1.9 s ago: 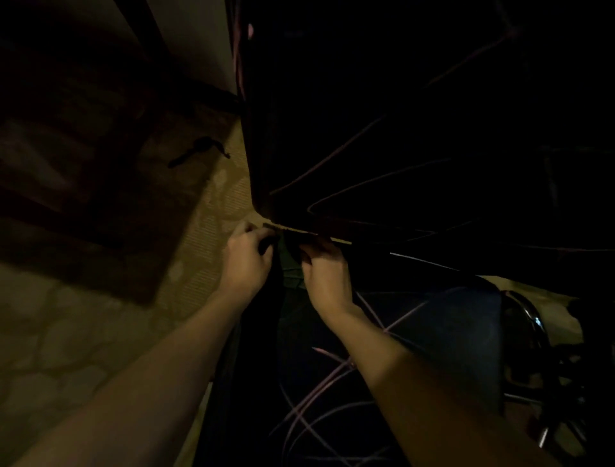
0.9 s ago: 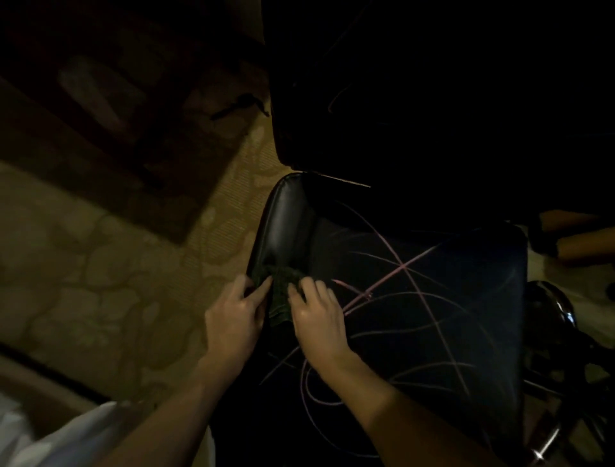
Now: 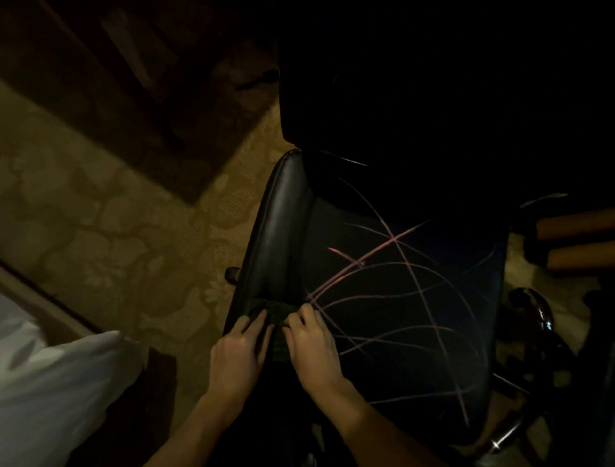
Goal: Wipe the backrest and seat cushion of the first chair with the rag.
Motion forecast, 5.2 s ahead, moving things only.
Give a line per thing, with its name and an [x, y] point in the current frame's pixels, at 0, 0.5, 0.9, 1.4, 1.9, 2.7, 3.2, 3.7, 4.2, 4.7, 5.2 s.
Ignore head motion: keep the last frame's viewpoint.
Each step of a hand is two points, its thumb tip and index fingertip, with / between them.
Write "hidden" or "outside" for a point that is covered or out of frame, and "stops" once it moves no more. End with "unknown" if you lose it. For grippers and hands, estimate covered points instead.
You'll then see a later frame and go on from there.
dark green rag: [277, 325] [326, 213] [340, 172] [328, 226] [320, 261] [308, 351] [313, 392] [335, 292] [372, 173] [371, 229] [352, 346]
left hand: [268, 339]/[264, 318] [305, 220]/[311, 196] [329, 177]/[331, 170] [311, 239]/[319, 223] [307, 264]/[313, 252] [292, 371]/[300, 352] [304, 409]/[315, 384] [318, 313]/[330, 293] [356, 167]/[360, 160] [354, 230]/[361, 226] [338, 351]/[347, 339]
right hand: [282, 335]/[286, 330] [343, 214]/[343, 205] [353, 185]/[352, 173] [339, 243]/[341, 233] [331, 264]/[334, 258] [313, 367]/[315, 361] [315, 405]/[316, 400] [342, 317]/[342, 306] [385, 175]/[385, 165] [383, 237]/[383, 235] [365, 347]/[360, 335]

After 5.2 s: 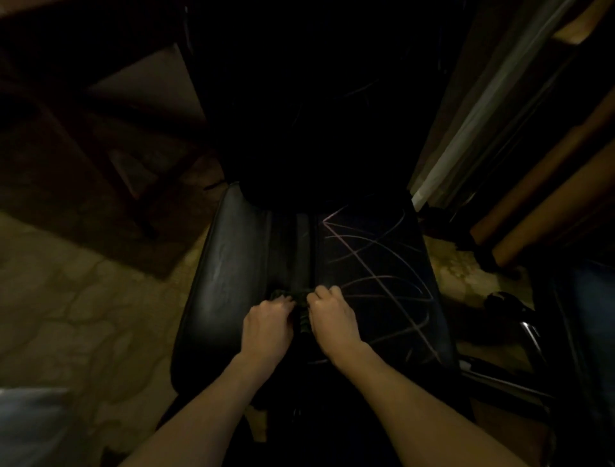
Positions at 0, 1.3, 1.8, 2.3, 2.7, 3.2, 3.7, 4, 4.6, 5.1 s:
dark green rag: [301, 308] [313, 292] [321, 207] [330, 191] [336, 227] [341, 308] [347, 348] [346, 322] [350, 222] [360, 193]
left hand: [287, 313]/[297, 305] [309, 321]/[312, 293] [314, 209]/[316, 198] [317, 196]/[318, 193] [322, 235]/[330, 223] [323, 320]/[337, 294] [329, 365]/[346, 330] [334, 374]/[339, 334] [345, 235]/[350, 209] [356, 198]/[355, 191]
right hand: [311, 303]/[307, 298] [328, 321]/[326, 311] [333, 214]/[330, 207] [342, 194]/[340, 193] [346, 233]/[340, 226] [353, 315]/[343, 294] [362, 365]/[351, 331] [357, 378]/[356, 341] [356, 233]/[355, 212] [368, 198]/[364, 192]

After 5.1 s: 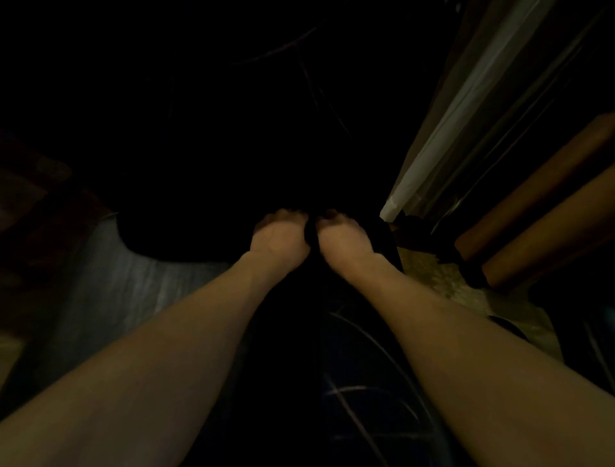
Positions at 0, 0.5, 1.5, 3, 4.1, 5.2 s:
dark green rag: [312, 223] [328, 301] outside [374, 261] outside outside
left hand: [306, 232]/[305, 219] [305, 327]/[325, 291] outside [367, 282]/[372, 241] outside outside
right hand: [324, 233]/[318, 221] [347, 318]/[337, 291] outside [385, 274]/[380, 263] outside outside

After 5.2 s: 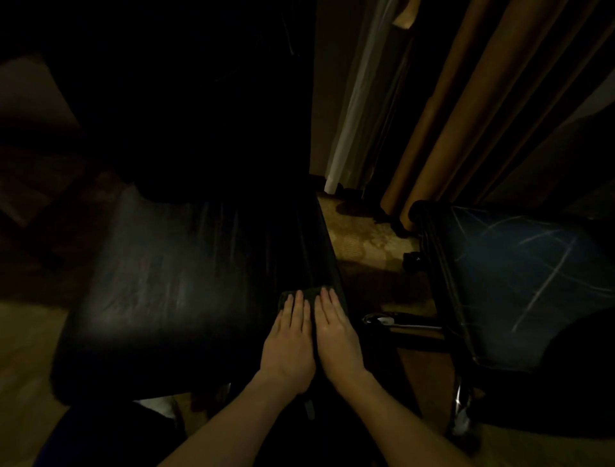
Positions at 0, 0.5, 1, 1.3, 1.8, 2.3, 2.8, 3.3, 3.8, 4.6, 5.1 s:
dark green rag: [310, 299] [292, 236] [273, 179] [235, 182] [143, 189] [140, 260] [173, 318] [180, 295] [161, 238] [42, 68] outside
left hand: [313, 348]/[303, 295] [293, 259]/[285, 227] [271, 194]/[271, 171] [234, 191]/[231, 169] [144, 199]/[136, 181] [140, 279]/[129, 250] [174, 336]/[162, 303] [160, 294]/[167, 273] [149, 240]/[140, 232] [38, 76]/[37, 69] outside
right hand: [318, 348]/[319, 309] [301, 242]/[296, 218] [274, 183]/[274, 165] [237, 187]/[239, 177] [150, 199]/[153, 189] [148, 267]/[149, 245] [188, 327]/[184, 309] [184, 281]/[190, 273] [174, 229]/[175, 221] [45, 53]/[52, 49] outside

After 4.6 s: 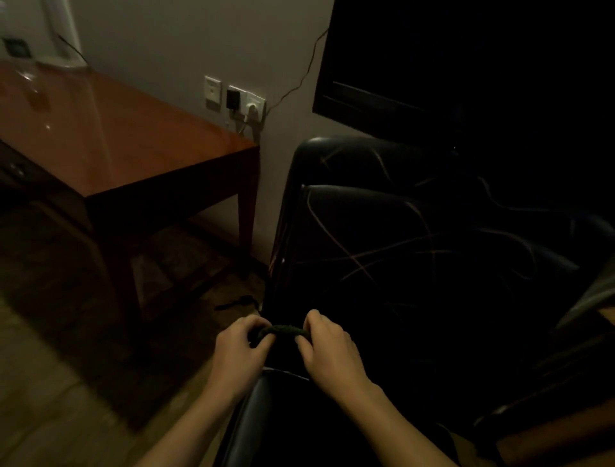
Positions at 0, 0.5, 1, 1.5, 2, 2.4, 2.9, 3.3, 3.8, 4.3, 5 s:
dark green rag: [283, 336] [300, 194] [329, 157] [337, 157] [384, 162] [473, 180] [467, 178] [591, 215] outside [607, 230] [359, 163]
left hand: [272, 332]/[275, 328] [287, 192]/[288, 187] [312, 136]/[303, 128] [323, 137]/[314, 127] [373, 151]/[360, 139] [463, 162]/[450, 155] [464, 166]/[450, 157] [587, 202]/[575, 192] outside [588, 216]/[585, 204] [335, 151]/[333, 142]
right hand: [294, 330]/[303, 330] [317, 181]/[325, 178] [345, 139]/[355, 128] [355, 162]/[358, 146] [415, 151]/[404, 153] [490, 181]/[493, 176] [481, 195]/[492, 173] [601, 225]/[611, 220] outside outside [371, 152]/[381, 150]

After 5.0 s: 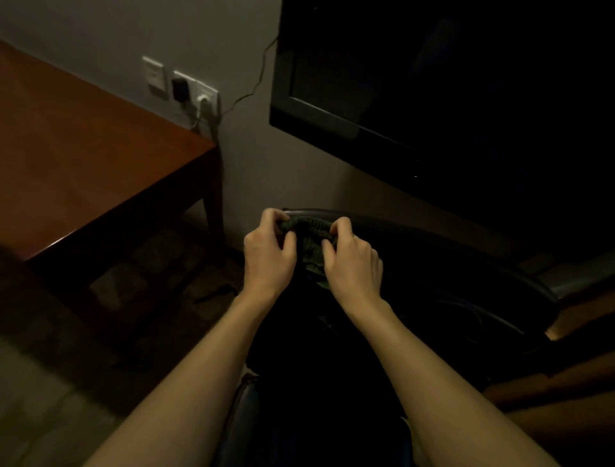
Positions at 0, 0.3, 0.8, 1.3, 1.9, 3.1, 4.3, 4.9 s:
dark green rag: [310, 246] [267, 254] [264, 276] [264, 303] [269, 289] [271, 321] [186, 396] [194, 430]
left hand: [286, 230]/[284, 220] [259, 244]/[247, 233] [261, 276]/[252, 255] [258, 297]/[254, 284] [263, 282]/[258, 267] [268, 317]/[274, 303] [193, 390]/[189, 374] [192, 418]/[193, 411]
right hand: [321, 236]/[331, 233] [275, 243]/[286, 241] [265, 288]/[273, 281] [260, 331]/[276, 307] [256, 335]/[267, 313] [249, 402]/[251, 404] [174, 415]/[198, 415] [202, 437]/[204, 445]

